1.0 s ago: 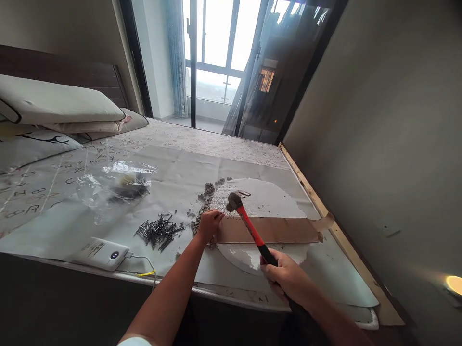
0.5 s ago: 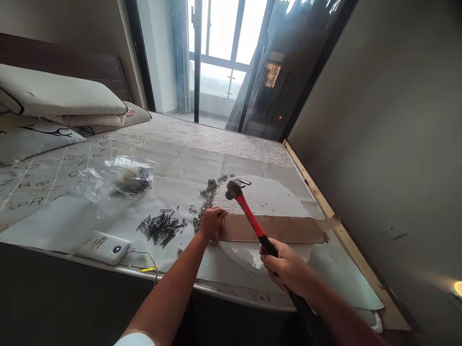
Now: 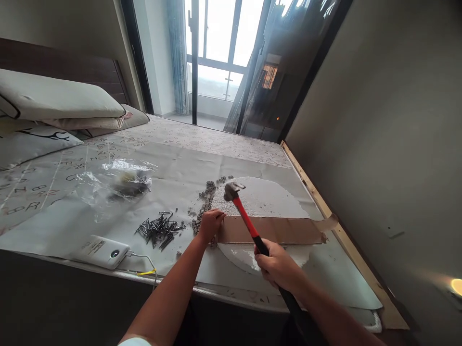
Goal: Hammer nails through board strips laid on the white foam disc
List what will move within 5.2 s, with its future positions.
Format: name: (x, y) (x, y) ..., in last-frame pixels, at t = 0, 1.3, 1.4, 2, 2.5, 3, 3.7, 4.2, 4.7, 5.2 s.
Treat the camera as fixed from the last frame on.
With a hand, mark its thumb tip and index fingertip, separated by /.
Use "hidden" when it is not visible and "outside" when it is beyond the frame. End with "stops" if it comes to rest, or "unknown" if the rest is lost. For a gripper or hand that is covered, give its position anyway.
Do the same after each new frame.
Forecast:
red and black claw hammer: (256, 236) (250, 243) (252, 240) (248, 244) (261, 259) (276, 272) (285, 270) (281, 262) (276, 254) (267, 240)
left hand: (225, 214)/(226, 218) (213, 219)/(216, 214) (213, 218)/(215, 214) (215, 219)/(216, 212) (201, 235)/(200, 236) unknown
right hand: (257, 261)/(259, 255) (253, 267)/(254, 260) (253, 264)/(255, 259) (250, 268)/(250, 263) (265, 293)/(265, 284) (282, 314)/(283, 306) (289, 309)/(291, 304) (286, 299)/(289, 293) (280, 290)/(282, 283) (271, 268)/(272, 264)

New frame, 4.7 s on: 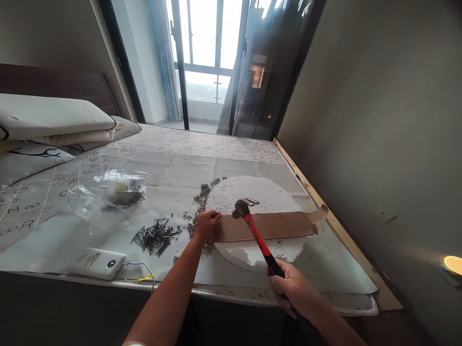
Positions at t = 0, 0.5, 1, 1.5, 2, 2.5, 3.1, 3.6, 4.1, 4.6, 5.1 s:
red and black claw hammer: (264, 250) (254, 237) (252, 232) (249, 230) (246, 239) (245, 238) (239, 243) (241, 250) (254, 262) (272, 266) (271, 254)
left hand: (222, 215)/(222, 217) (221, 216)/(222, 219) (221, 218)/(222, 220) (220, 218)/(222, 221) (221, 218)/(223, 222) (214, 220)/(217, 211) (204, 216)/(207, 210) (192, 231)/(195, 230) unknown
right hand: (269, 283)/(271, 277) (259, 263)/(260, 259) (252, 256)/(254, 252) (250, 256)/(252, 252) (251, 260)/(251, 255) (249, 262)/(249, 258) (244, 267)/(244, 261) (244, 274)/(243, 266) (257, 298)/(258, 289) (276, 307)/(279, 300) (276, 290)/(279, 287)

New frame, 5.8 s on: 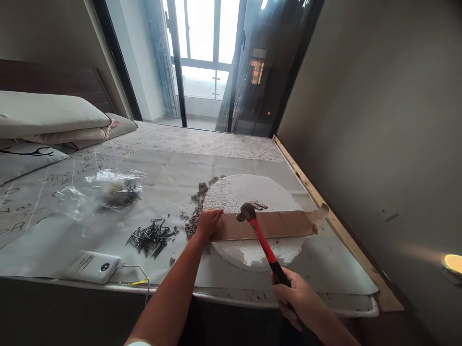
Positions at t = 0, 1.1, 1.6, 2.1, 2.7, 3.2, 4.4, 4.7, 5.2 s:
red and black claw hammer: (269, 254) (261, 247) (249, 233) (244, 241) (243, 238) (240, 246) (268, 289) (272, 290) (278, 283)
left hand: (223, 210)/(221, 220) (223, 213)/(220, 223) (222, 214)/(220, 223) (222, 215)/(220, 223) (211, 215)/(216, 206) (207, 215)/(213, 206) (196, 251)/(193, 253) (196, 246)/(192, 248) (211, 218)/(210, 217)
right hand: (273, 290)/(276, 286) (268, 282)/(269, 275) (253, 260)/(254, 256) (251, 264)/(251, 257) (247, 263)/(248, 257) (247, 269)/(247, 262) (274, 341)/(277, 329) (279, 341)/(283, 335) (284, 329)/(284, 320)

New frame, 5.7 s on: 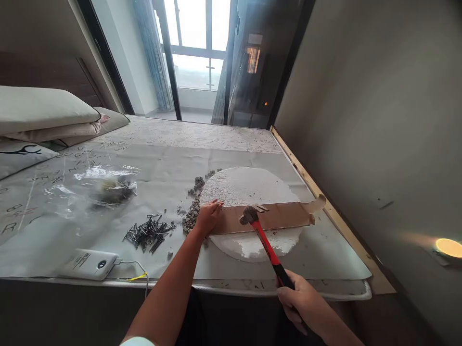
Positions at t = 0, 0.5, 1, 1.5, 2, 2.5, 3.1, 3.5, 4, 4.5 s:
red and black claw hammer: (273, 257) (271, 254) (267, 243) (249, 231) (247, 232) (252, 227) (258, 249) (270, 277) (283, 289) (290, 280)
left hand: (222, 204)/(226, 204) (222, 205)/(226, 205) (224, 208)/(227, 213) (222, 209)/(226, 216) (222, 210)/(226, 216) (217, 213)/(222, 202) (189, 219)/(193, 217) (195, 251)/(194, 251) (191, 250)/(191, 251) (213, 216)/(216, 215)
right hand: (276, 293)/(278, 288) (276, 289)/(278, 283) (273, 276)/(275, 269) (255, 257)/(256, 251) (253, 256)/(254, 250) (254, 254)/(255, 248) (260, 287)/(262, 280) (274, 326)/(277, 317) outside/(294, 338) (294, 329)/(296, 321)

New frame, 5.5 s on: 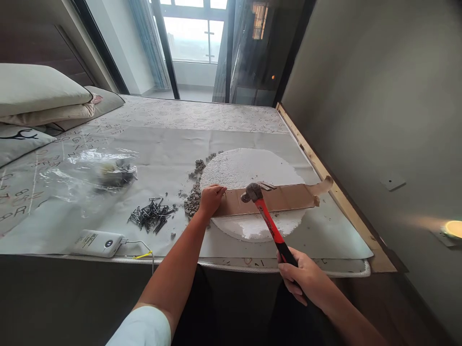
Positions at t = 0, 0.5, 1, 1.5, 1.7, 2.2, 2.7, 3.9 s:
red and black claw hammer: (277, 237) (276, 236) (274, 229) (258, 205) (251, 212) (256, 206) (251, 213) (269, 258)
left hand: (226, 187)/(224, 197) (225, 188)/(225, 196) (226, 190)/(226, 197) (225, 191)/(224, 198) (224, 192)/(224, 198) (224, 194)/(225, 198) (203, 189)/(208, 182) unknown
right hand: (276, 266)/(280, 266) (277, 269)/(282, 267) (275, 260)/(279, 257) (259, 235)/(261, 229) (256, 236)/(257, 230) (257, 236)/(259, 230) (255, 240)/(255, 234) (274, 305)/(276, 296)

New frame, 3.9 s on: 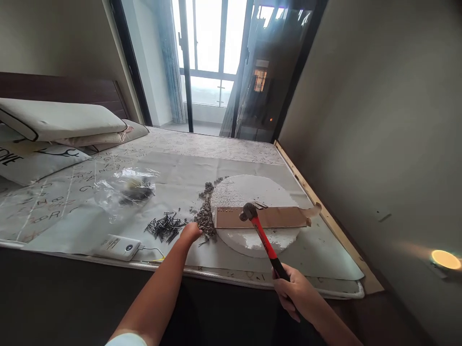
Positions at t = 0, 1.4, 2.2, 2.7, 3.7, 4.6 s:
red and black claw hammer: (270, 252) (280, 241) (266, 217) (263, 210) (252, 226) (267, 257)
right hand: (275, 286)/(276, 281) (283, 267)/(284, 265) (271, 237)/(271, 234) (264, 231)/(265, 227) (258, 243)/(258, 238) (272, 293)/(275, 287)

